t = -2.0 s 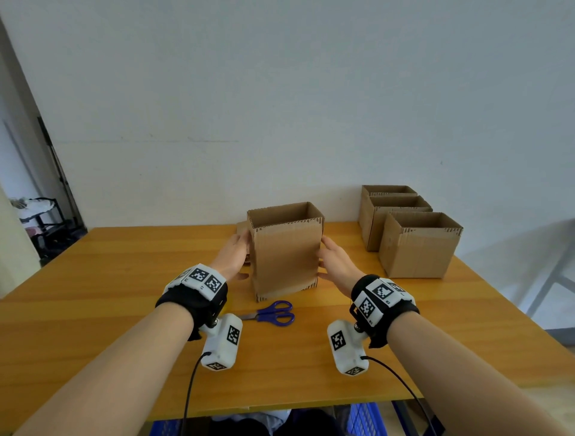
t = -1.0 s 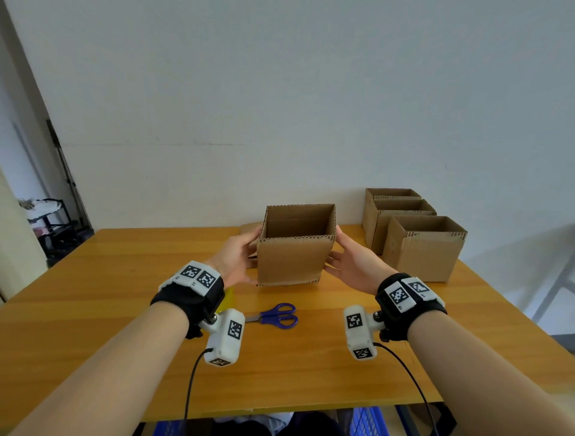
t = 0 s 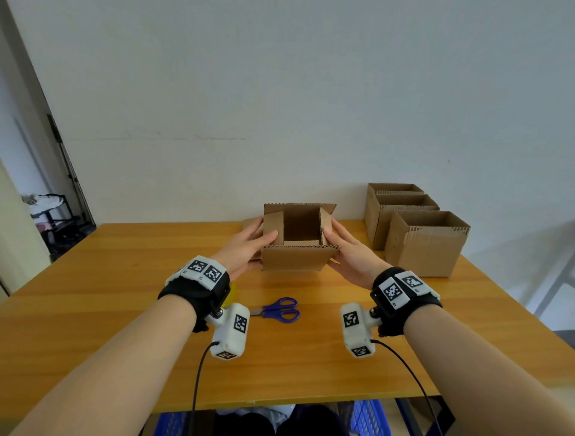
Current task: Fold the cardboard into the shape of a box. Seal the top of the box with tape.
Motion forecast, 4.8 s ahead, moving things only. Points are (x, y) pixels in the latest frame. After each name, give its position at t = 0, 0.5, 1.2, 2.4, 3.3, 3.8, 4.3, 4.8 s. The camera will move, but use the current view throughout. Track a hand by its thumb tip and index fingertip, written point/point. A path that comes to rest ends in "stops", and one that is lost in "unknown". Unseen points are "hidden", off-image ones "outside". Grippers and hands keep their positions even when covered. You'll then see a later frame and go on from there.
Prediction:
brown cardboard box: (298, 237) (299, 237) (292, 244) (292, 249) (287, 254) (286, 257) stops
roll of yellowish packing tape: (226, 293) (226, 293) (226, 293) (226, 293) (226, 293) (226, 293) (204, 296) (208, 266)
left hand: (278, 235)/(267, 216) (277, 235)/(262, 212) (285, 242)/(259, 220) (267, 230)/(275, 216) (262, 225)/(271, 220) (258, 226)/(260, 220) (230, 318)/(212, 299) (228, 265)/(224, 254)
right hand: (324, 232)/(326, 216) (321, 238)/(328, 214) (325, 232)/(315, 238) (315, 261)/(315, 215) (300, 241)/(306, 216) (283, 245)/(276, 220) (284, 243)/(275, 225) (284, 244)/(275, 225)

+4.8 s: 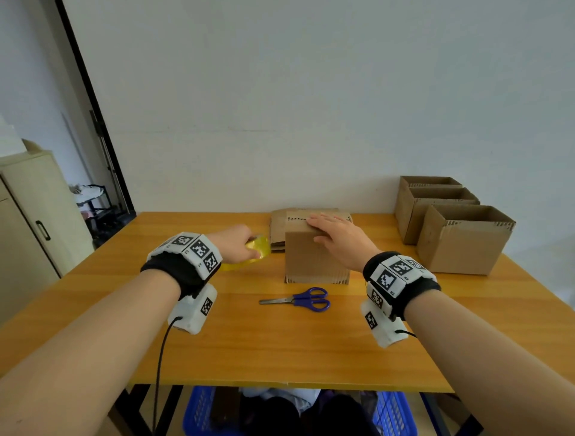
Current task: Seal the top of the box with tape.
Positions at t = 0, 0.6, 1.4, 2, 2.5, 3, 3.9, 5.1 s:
roll of yellowish packing tape: (246, 252) (280, 201) (300, 201) (298, 201) (299, 188) (299, 192) (302, 184) (313, 192)
left hand: (261, 253)/(256, 242) (296, 201)/(295, 193) (323, 195)/(315, 192) (305, 215)/(301, 196) (291, 179)/(280, 163) (285, 198)/(281, 198) (293, 178)/(289, 190) (302, 185)/(293, 192)
right hand: (316, 234)/(307, 216) (315, 219)/(308, 212) (326, 206)/(327, 212) (338, 203)/(334, 207) (343, 205)/(331, 209) (349, 204)/(338, 204) (349, 197)/(347, 204) (356, 227)/(353, 237)

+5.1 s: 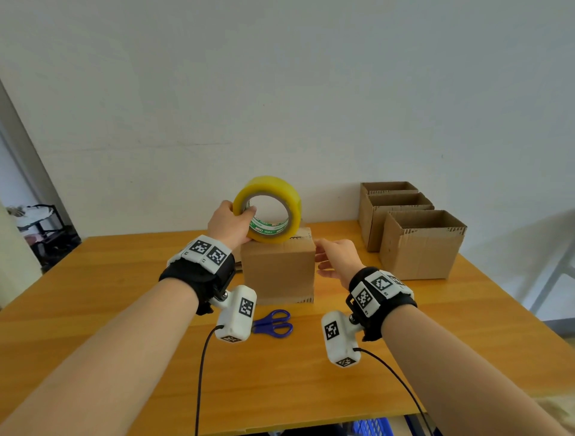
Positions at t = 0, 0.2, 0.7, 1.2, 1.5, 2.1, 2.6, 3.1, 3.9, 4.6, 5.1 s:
roll of yellowish packing tape: (268, 209) (267, 210) (267, 209) (270, 210) (263, 209) (217, 219) (209, 227) (210, 224) (214, 237) (216, 245) (213, 246)
left hand: (255, 203)/(246, 211) (255, 208)/(246, 209) (262, 216)/(247, 213) (260, 211)/(253, 220) (245, 204)/(238, 205) (195, 207)/(194, 200) (188, 214)/(187, 208) (189, 213)/(188, 206) (193, 230)/(193, 222) (197, 238)/(192, 233) (212, 219)/(210, 225)
right hand: (315, 243)/(313, 253) (313, 243)/(311, 257) (319, 252)/(320, 246) (278, 261)/(290, 218) (280, 260)/(292, 220) (280, 260)/(291, 222) (282, 260)/(292, 223) (281, 260)/(292, 222) (267, 261)/(280, 217) (248, 256)/(262, 219) (239, 256)/(241, 224)

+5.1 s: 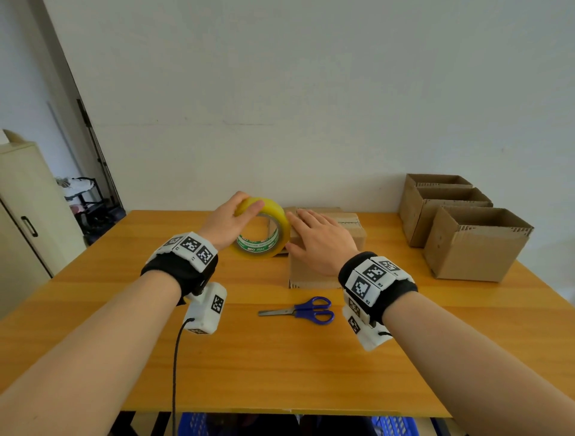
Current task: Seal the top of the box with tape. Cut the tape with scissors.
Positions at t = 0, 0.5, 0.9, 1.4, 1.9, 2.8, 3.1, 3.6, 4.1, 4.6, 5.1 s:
brown cardboard box: (325, 251) (327, 252) (327, 255) (317, 263) stops
roll of yellowish packing tape: (260, 227) (245, 249) (254, 259) (254, 261) (253, 263) (248, 264) (248, 263) (249, 264) (250, 263) (246, 264) (243, 264)
blue-handled scissors: (301, 311) (301, 311) (301, 311) (301, 311) (300, 311) (300, 261) (293, 255) stops
left hand: (262, 200)/(257, 206) (263, 228)/(254, 227) (269, 236)/(253, 238) (268, 235)/(271, 226) (272, 233)/(267, 229) (265, 236)/(265, 229) (270, 237)/(266, 230) (277, 240)/(264, 229) (273, 239)/(263, 225) (264, 238)/(263, 233) (260, 240)/(263, 236)
right hand: (285, 239)/(287, 207) (289, 240)/(288, 212) (292, 249)/(290, 212) (303, 281)/(302, 280) (319, 312)/(318, 299) (292, 256)/(307, 283) (286, 252)/(298, 276) (283, 252)/(298, 274) (285, 255)/(296, 274) (285, 259)/(296, 275) (289, 261)/(299, 276)

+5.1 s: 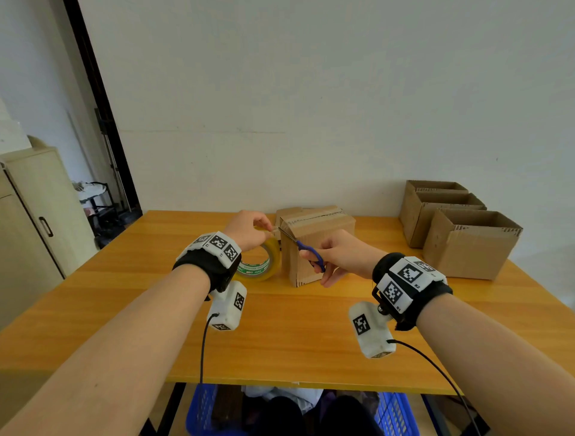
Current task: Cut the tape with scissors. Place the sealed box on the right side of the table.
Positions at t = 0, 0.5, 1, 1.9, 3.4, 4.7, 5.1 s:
brown cardboard box: (317, 245) (317, 245) (317, 245) (317, 245) (329, 239) stops
roll of yellowish packing tape: (256, 256) (254, 256) (254, 257) (255, 286) (259, 285) stops
blue-handled scissors: (303, 247) (308, 244) (308, 246) (309, 274) (316, 294) stops
left hand: (271, 235)/(274, 232) (270, 234)/(277, 229) (270, 237)/(276, 239) (273, 302)/(281, 283) (299, 233)/(297, 207) (302, 229)/(299, 213) (306, 206)/(290, 217)
right hand: (299, 251)/(308, 266) (302, 249)/(309, 264) (302, 251)/(310, 264) (308, 280)/(322, 290) (318, 255)/(319, 257) (322, 224)/(342, 205) (325, 209)/(347, 211)

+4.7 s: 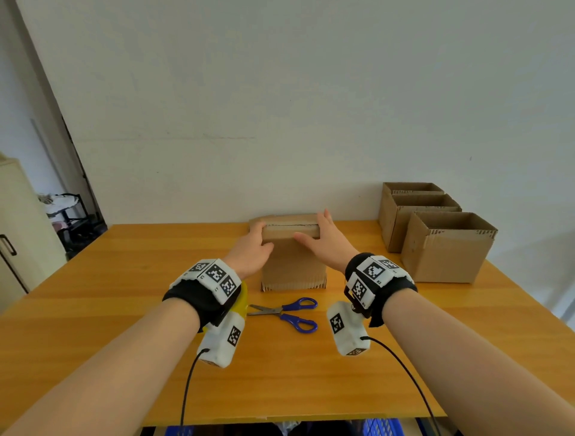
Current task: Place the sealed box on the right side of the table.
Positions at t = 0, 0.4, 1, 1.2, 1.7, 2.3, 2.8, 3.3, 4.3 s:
brown cardboard box: (293, 254) (294, 254) (294, 253) (294, 252) (297, 255) (311, 247) (311, 245) (384, 263) (486, 284)
left hand: (272, 241)/(269, 224) (276, 217)/(260, 228) (269, 215)/(256, 229) (264, 217)/(254, 233) (273, 232)/(273, 243) (279, 217)/(287, 232) (281, 213)/(282, 223) (346, 224)/(352, 232) (456, 260)/(443, 251)
right hand: (293, 234)/(315, 213) (296, 219)/(321, 218) (298, 219)/(324, 219) (311, 217)/(328, 218) (334, 213)/(326, 237) (348, 233)/(342, 227) (353, 228)/(345, 223) (436, 232)/(420, 235) (541, 262)/(523, 261)

